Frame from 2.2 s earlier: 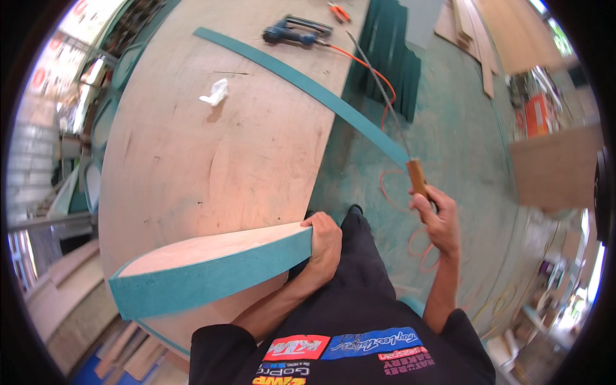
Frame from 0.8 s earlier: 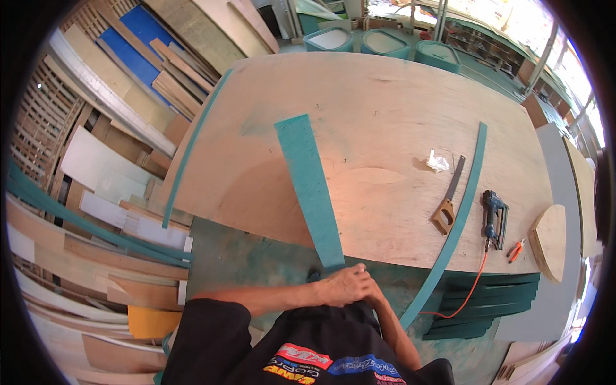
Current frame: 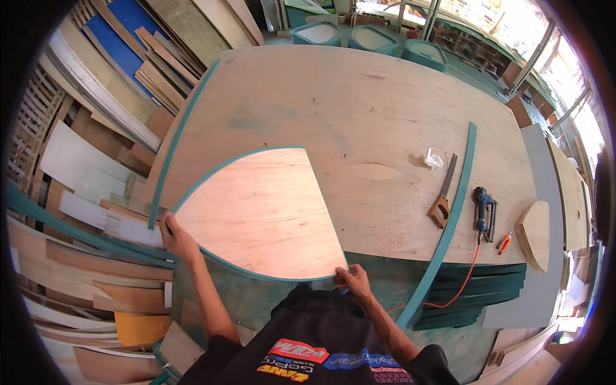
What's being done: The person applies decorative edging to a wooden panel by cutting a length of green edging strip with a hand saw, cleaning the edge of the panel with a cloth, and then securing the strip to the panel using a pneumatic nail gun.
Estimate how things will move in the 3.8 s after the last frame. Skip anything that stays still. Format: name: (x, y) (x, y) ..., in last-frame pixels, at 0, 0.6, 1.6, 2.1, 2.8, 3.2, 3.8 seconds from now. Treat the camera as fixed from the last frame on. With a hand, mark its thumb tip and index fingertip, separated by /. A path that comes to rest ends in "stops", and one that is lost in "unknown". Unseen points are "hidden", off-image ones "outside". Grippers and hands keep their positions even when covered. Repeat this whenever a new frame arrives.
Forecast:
shield-shaped wooden panel with green edging: (265, 214) (299, 191) (303, 178) stops
small white glue bag: (432, 160) (432, 160) (432, 160) (432, 160) (432, 160) (430, 160) (396, 203)
left hand: (170, 215)/(173, 213) (226, 219)/(228, 220) (243, 206)/(237, 215) (225, 233)/(234, 231) (284, 273)/(283, 277) (269, 270)/(266, 274) (382, 207)/(373, 198)
right hand: (339, 267)/(344, 267) (371, 219)/(381, 218) (374, 195)/(384, 196) (362, 236)/(368, 231) (415, 197)/(424, 193) (418, 168)/(430, 154) (397, 203)/(391, 198)

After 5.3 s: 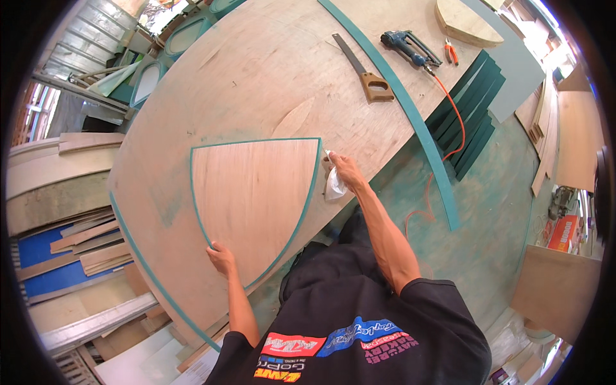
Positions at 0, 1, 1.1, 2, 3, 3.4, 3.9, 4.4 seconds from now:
shield-shaped wooden panel with green edging: (255, 202) (249, 197) (251, 197) (251, 185) (255, 176) stops
small white glue bag: (335, 182) (324, 202) (325, 208) (297, 254) (259, 285) (252, 291) (254, 291) (280, 299)
left hand: (213, 241)/(212, 246) (211, 243)/(210, 248) (212, 241)/(211, 248) (211, 234)/(210, 238) (214, 225)/(212, 228) (215, 225)/(213, 228) (219, 224)/(216, 227) (213, 227)/(212, 230)
right hand: (331, 151)/(324, 161) (322, 172)/(316, 179) (321, 179)/(315, 185) (300, 232)/(294, 235) (264, 271)/(259, 274) (256, 278)/(253, 280) (256, 279)/(252, 280) (292, 290)/(283, 286)

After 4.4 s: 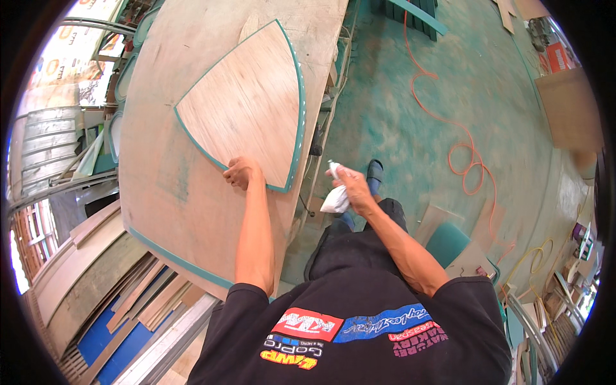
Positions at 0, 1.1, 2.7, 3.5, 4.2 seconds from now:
shield-shaped wooden panel with green edging: (248, 106) (258, 126) (252, 116) stops
small white glue bag: (335, 194) outside outside stops
long green edging strip: (421, 13) (421, 13) outside outside (251, 15)
left hand: (229, 166)/(231, 175) (236, 184)/(239, 192) (358, 91)/(358, 98) (278, 139)/(276, 148) (272, 22)/(276, 32)
right hand: (339, 168)/(328, 173) (387, 0)/outside outside (332, 4)/(329, 6) (279, 47)/(278, 49)

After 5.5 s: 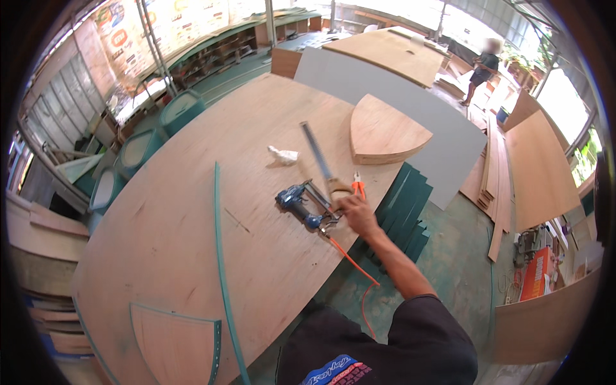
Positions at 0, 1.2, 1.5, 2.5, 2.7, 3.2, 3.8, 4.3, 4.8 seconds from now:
long green edging strip: (223, 284) (257, 294) (247, 301) (239, 347) (240, 347) (239, 338) (231, 343) (226, 362) (223, 370)
blue pneumatic nail gun with orange hose: (304, 206) (300, 203) (299, 208) (320, 348) (323, 352) (330, 357) (333, 366) outside outside
left hand: (218, 358)/(224, 355) outside outside outside outside outside outside outside outside
right hand: (342, 212)/(338, 203) (301, 221)/(308, 202) (316, 214)/(315, 205) (338, 333)/(333, 326) (337, 338)/(333, 330) (345, 346)/(343, 341) (345, 354)/(343, 349) outside/(318, 380) outside

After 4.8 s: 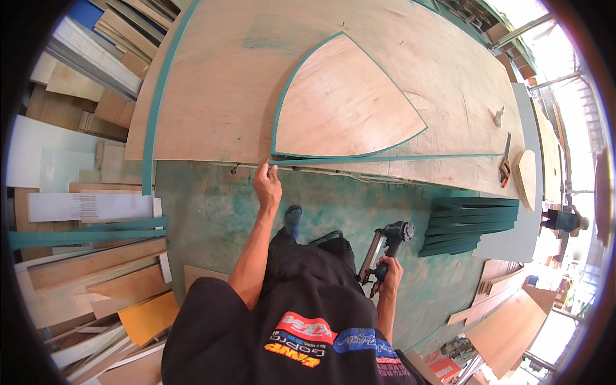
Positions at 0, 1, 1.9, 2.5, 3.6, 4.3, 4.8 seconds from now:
long green edging strip: (390, 159) (388, 164) (352, 164) (336, 163) (327, 169) stops
blue pneumatic nail gun with orange hose: (387, 252) (351, 259) (266, 209) (259, 205) (255, 195) stops
left hand: (276, 164)/(270, 161) (271, 155)/(268, 152) (274, 154)/(280, 146) (272, 155)/(280, 153) (297, 167)/(296, 148) (302, 170)/(298, 150) (307, 171)/(303, 152)
right hand: (387, 257)/(386, 252) (349, 270)/(348, 263) (270, 219)/(268, 206) (263, 218)/(259, 200) (257, 202)/(256, 189) (258, 198)/(258, 186) (263, 198)/(262, 187)

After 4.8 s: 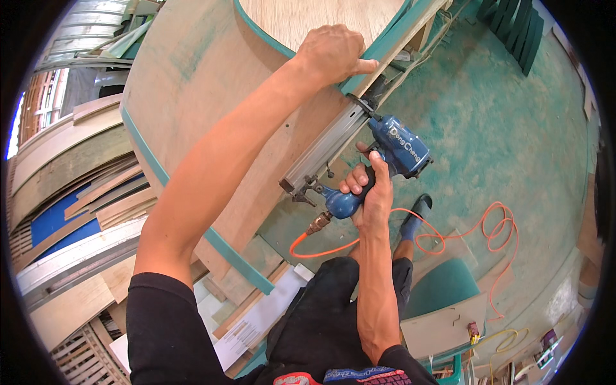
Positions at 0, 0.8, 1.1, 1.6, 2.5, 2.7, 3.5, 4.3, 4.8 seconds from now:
long green edging strip: (390, 40) (391, 40) (390, 38) (391, 36) (388, 37) (386, 38) (387, 35) (397, 27) (396, 27)

